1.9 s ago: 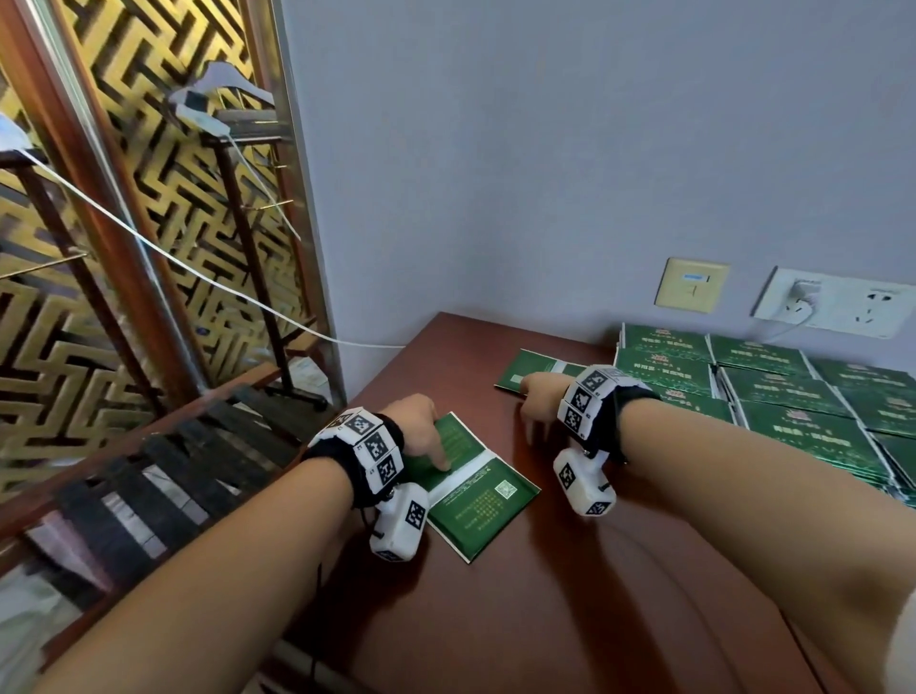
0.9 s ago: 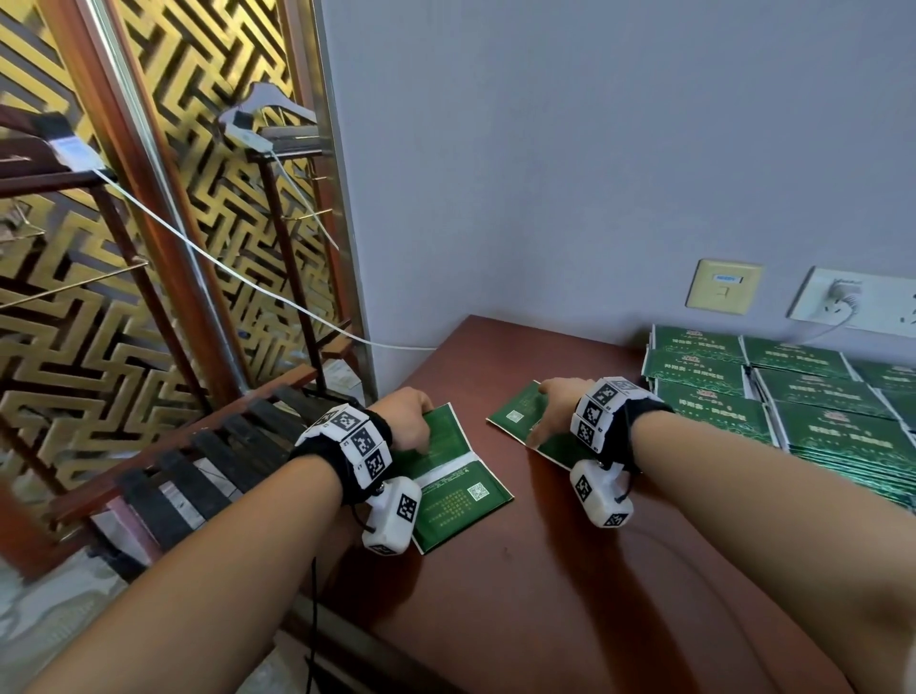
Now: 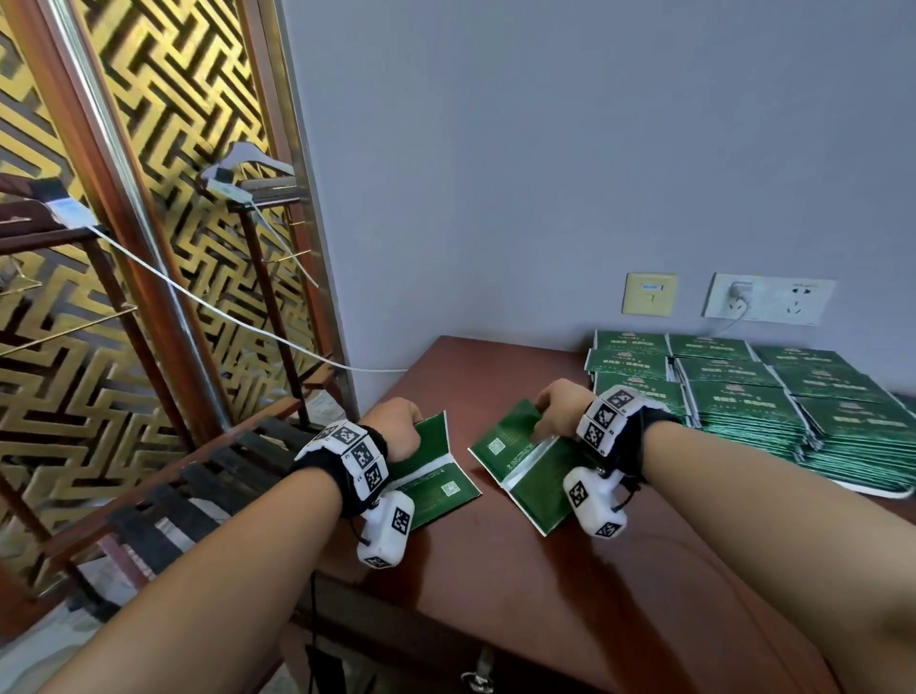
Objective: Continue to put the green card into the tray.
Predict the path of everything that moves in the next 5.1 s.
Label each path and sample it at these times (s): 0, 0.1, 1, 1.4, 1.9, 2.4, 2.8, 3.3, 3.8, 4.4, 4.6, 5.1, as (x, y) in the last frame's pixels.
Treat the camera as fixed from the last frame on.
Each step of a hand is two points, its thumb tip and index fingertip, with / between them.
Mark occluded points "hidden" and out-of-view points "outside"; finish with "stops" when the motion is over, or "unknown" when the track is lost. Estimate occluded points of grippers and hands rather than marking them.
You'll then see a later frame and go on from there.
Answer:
green card: (432, 474) (450, 474) (673, 529) (667, 533) (661, 525) (638, 401) (646, 387) stops
green card: (530, 465) (550, 466) (782, 543) (776, 548) (770, 524) (736, 361) (700, 336) (639, 347) (635, 353) (629, 360) stops
left hand: (405, 442)/(425, 439) (425, 444)/(444, 441) (665, 497)/(693, 500) (672, 528)/(663, 487) (658, 515)/(656, 492) (633, 384)/(632, 376) (643, 374)/(643, 366) (625, 356)/(628, 349) (697, 342)/(699, 334) outside outside outside
right hand: (534, 441)/(539, 414) (554, 443)/(559, 422) (849, 532)/(815, 518) (804, 547)/(801, 515) (796, 522)/(792, 503) (774, 361)/(757, 346) (725, 334)/(721, 320) (662, 335)/(653, 328) (734, 342)/(730, 334) outside outside outside

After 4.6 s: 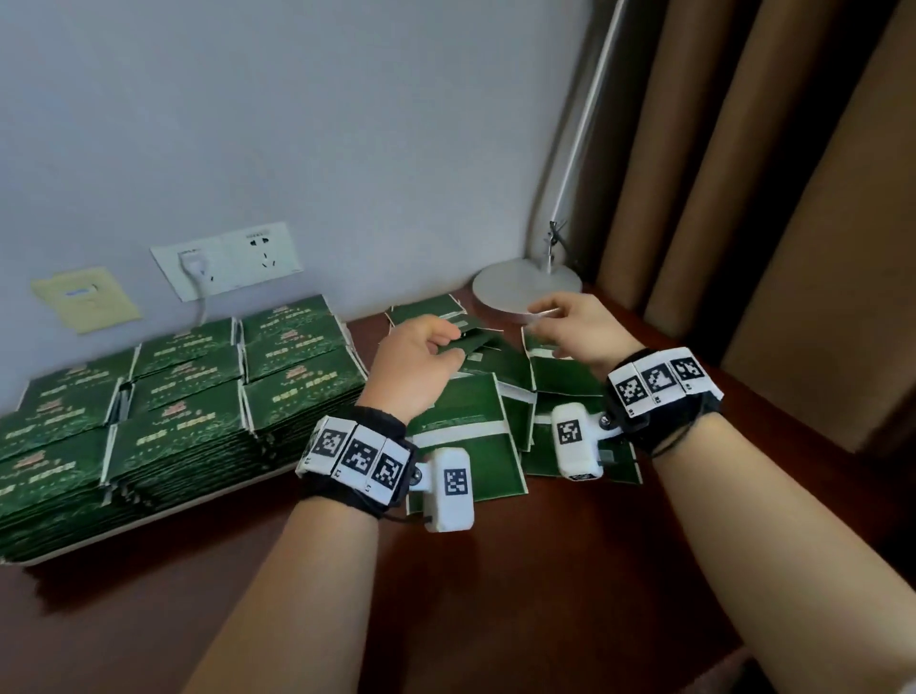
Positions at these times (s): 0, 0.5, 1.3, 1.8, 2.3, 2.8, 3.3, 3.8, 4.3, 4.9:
green card: (465, 434) (465, 434) (467, 431) (466, 386) (475, 413) (474, 418) (474, 416) (451, 415) (268, 384) (180, 364)
green card: (564, 365) (564, 365) (569, 370) (576, 354) (581, 380) (574, 381) (567, 381) (548, 358) (389, 336) (289, 336)
left hand: (460, 348)/(463, 331) (486, 374)/(482, 356) (473, 400)/(470, 376) (450, 354)/(459, 344) (475, 399)/(470, 376) (476, 417)/(467, 385) (468, 413)/(450, 381) (436, 389)/(446, 376) (235, 367)/(272, 345) (144, 348)/(185, 341)
right hand: (528, 328)/(527, 314) (553, 322)/(555, 308) (570, 366)/(553, 330) (578, 326)/(574, 316) (571, 364)/(563, 345) (590, 378)/(573, 348) (582, 387)/(579, 367) (558, 345)/(555, 331) (407, 319)/(393, 313) (296, 314)/(283, 312)

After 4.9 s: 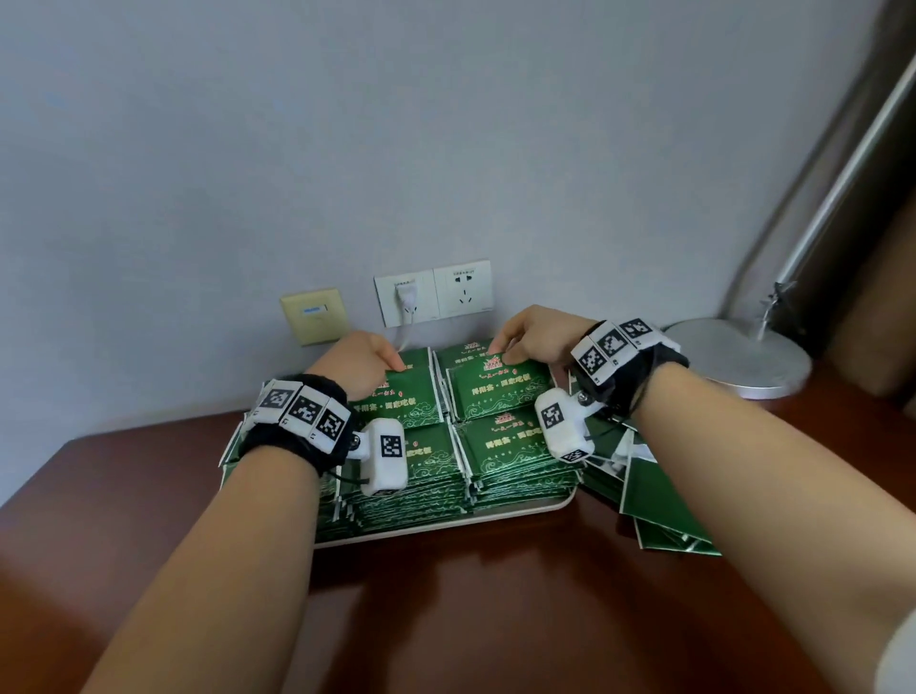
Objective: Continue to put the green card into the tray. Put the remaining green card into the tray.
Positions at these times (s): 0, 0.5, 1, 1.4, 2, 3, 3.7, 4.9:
green card: (686, 470) (686, 470) (686, 470) (673, 472) (662, 495) (687, 547) (634, 523) (416, 456)
green card: (810, 566) (810, 566) (810, 566) (810, 545) (813, 551) (851, 597) (805, 482) (505, 434)
left hand: (370, 372)/(399, 368) (467, 380)/(488, 367) (704, 468)/(713, 444) (720, 470)/(731, 444) (718, 489)/(720, 436) (714, 595)/(697, 528) (610, 536)/(643, 505) (437, 492)/(426, 447)
right hand: (503, 357)/(491, 354) (562, 354)/(551, 343) (820, 472)/(799, 447) (838, 515)/(810, 462) (856, 540)/(843, 497) (905, 628)/(900, 570) (897, 484)/(854, 456) (494, 443)/(494, 412)

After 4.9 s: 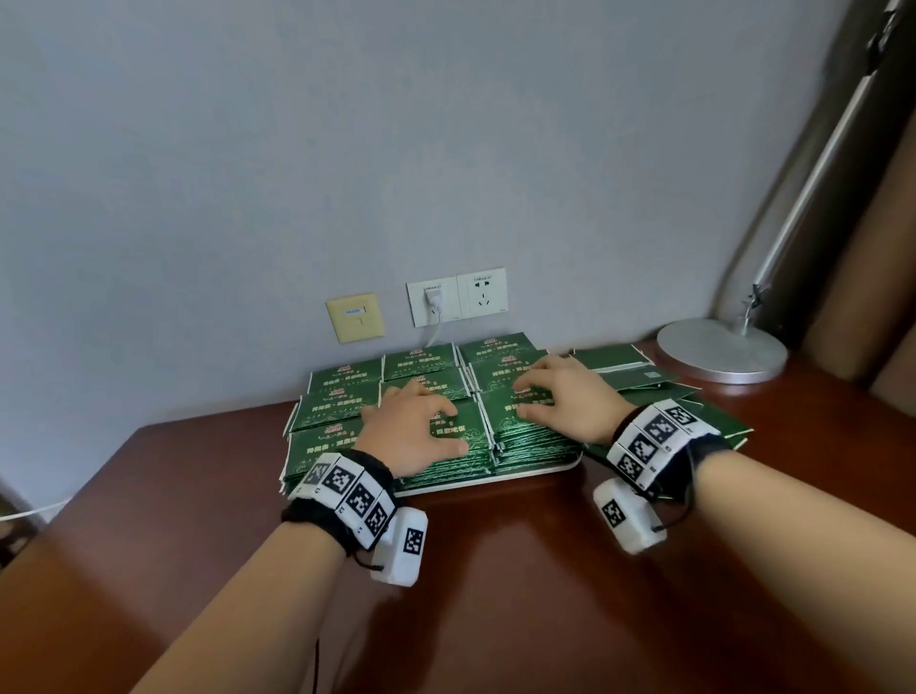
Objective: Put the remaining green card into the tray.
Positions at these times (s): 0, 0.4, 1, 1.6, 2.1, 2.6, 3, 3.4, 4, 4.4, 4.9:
green card: (447, 429) (449, 423) (428, 417) stops
green card: hidden hidden hidden (675, 423) (664, 427) (666, 421) (656, 432) (657, 419) (683, 419) (666, 457) (625, 521)
green card: (615, 365) (615, 365) (615, 365) (615, 365) (619, 366) (625, 367) (654, 380) (680, 401) (713, 403) (719, 454) (694, 491)
left hand: (469, 447)/(458, 415) (457, 438)/(454, 407) (504, 411)/(496, 390) (671, 413)/(666, 392) (665, 419)/(653, 401) (664, 417)/(663, 400) (647, 408)/(643, 396) (636, 405)/(634, 386) (650, 399)/(656, 385) (628, 441)/(639, 422) (582, 504)/(567, 439)
right hand: (515, 409)/(513, 387) (527, 440)/(512, 401) (543, 417)/(545, 373) (702, 409)/(691, 372) (661, 374)/(653, 367) (663, 380)/(655, 376) (702, 400)/(701, 391) (733, 415)/(732, 394) (755, 408)/(759, 402) (780, 465)/(772, 438) (765, 514)/(735, 486)

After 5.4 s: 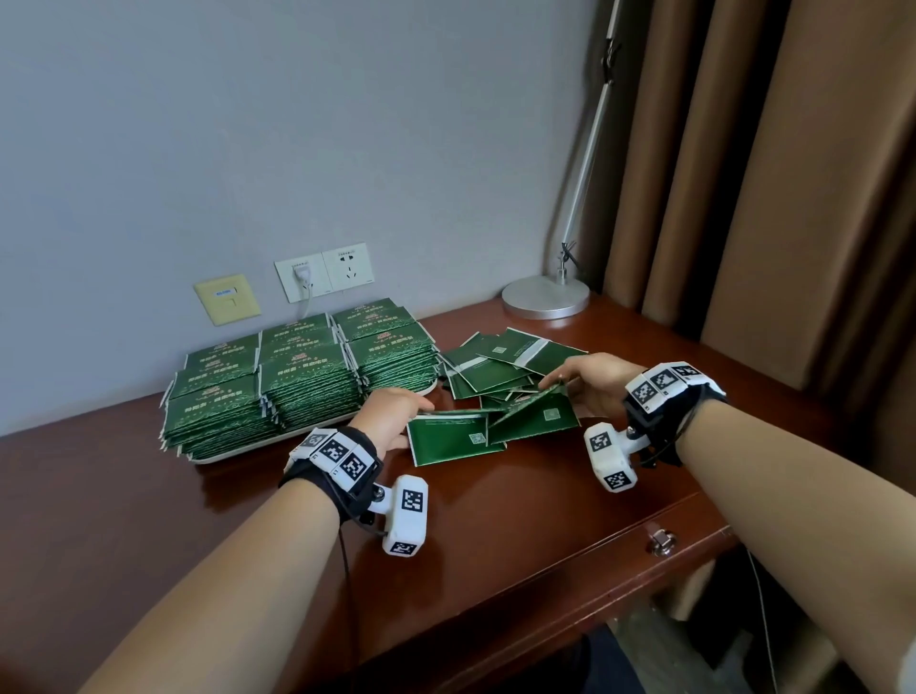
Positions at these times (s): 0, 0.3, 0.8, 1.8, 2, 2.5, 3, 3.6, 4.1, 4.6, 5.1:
green card: (452, 435) (459, 435) (437, 410) (207, 389) stops
green card: (531, 414) (535, 421) (528, 387) (387, 334) (388, 336) stops
green card: (484, 366) (484, 366) (484, 366) (484, 366) (484, 366) (484, 366) (484, 366) (495, 354) (511, 358) stops
green card: (534, 352) (534, 352) (534, 352) (534, 352) (534, 352) (534, 352) (534, 352) (532, 354) (572, 337) (582, 353) (585, 356)
left hand: (413, 415)/(435, 410) (433, 400)/(441, 410) (411, 405)/(415, 396) (168, 400)/(175, 384) (187, 400)/(181, 384) (204, 376)/(206, 357) (426, 330)/(436, 321) (502, 373)/(498, 357) (506, 363)/(499, 346) (501, 368)/(473, 355) (485, 356)/(475, 326)
right hand: (560, 385)/(547, 390) (551, 418)/(543, 392) (538, 381)/(531, 355) (400, 319)/(398, 306) (397, 330)/(395, 313) (401, 318)/(404, 306) (540, 323)/(541, 313) (541, 351)/(542, 326) (585, 343)/(584, 334) (613, 347)/(589, 340) (597, 343)/(591, 344)

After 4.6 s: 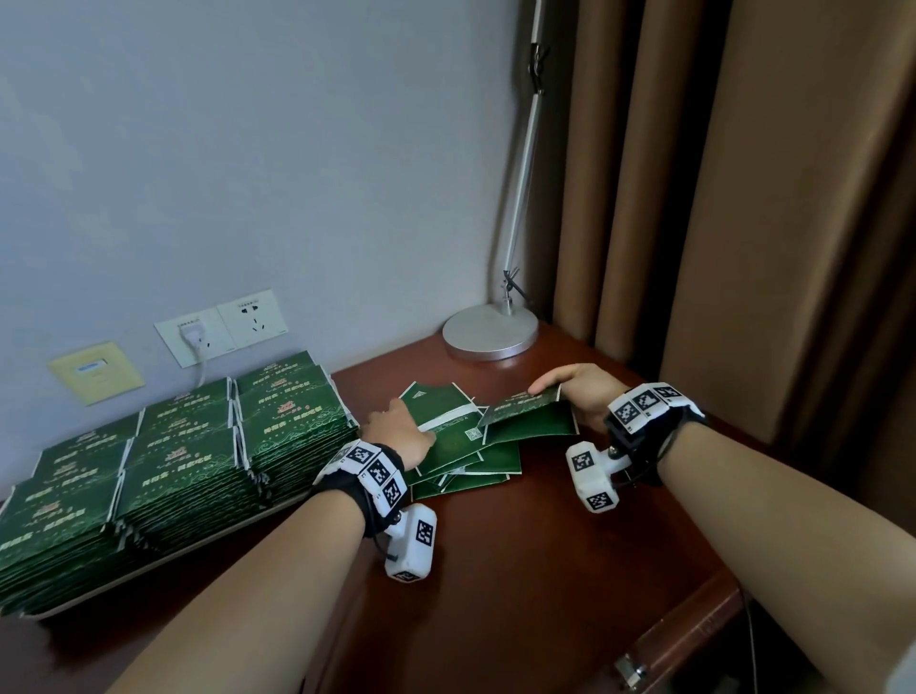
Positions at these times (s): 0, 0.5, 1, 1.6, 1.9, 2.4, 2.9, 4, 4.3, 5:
green card: (445, 425) (445, 419) (451, 432) (291, 435) (135, 450) (139, 396) (179, 399) (175, 405) stops
green card: (527, 415) (529, 421) (535, 406) (406, 397) (286, 397) (260, 344) (258, 360) (258, 371) stops
left hand: (436, 435)/(405, 418) (417, 424)/(404, 386) (434, 417)/(401, 386) (220, 426)/(266, 397) (27, 475)/(82, 445) (62, 416)/(105, 383) (149, 401)/(152, 386) (308, 381)/(331, 373) (396, 416)/(417, 408) (419, 449)/(437, 439)
right hand: (563, 402)/(534, 397) (544, 402)/(538, 402) (546, 403)/(549, 381) (419, 383)/(429, 373) (310, 372)/(314, 349) (287, 334)/(289, 316) (292, 352)/(287, 342) (415, 360)/(408, 352) (481, 396)/(474, 389) (451, 430)/(454, 428)

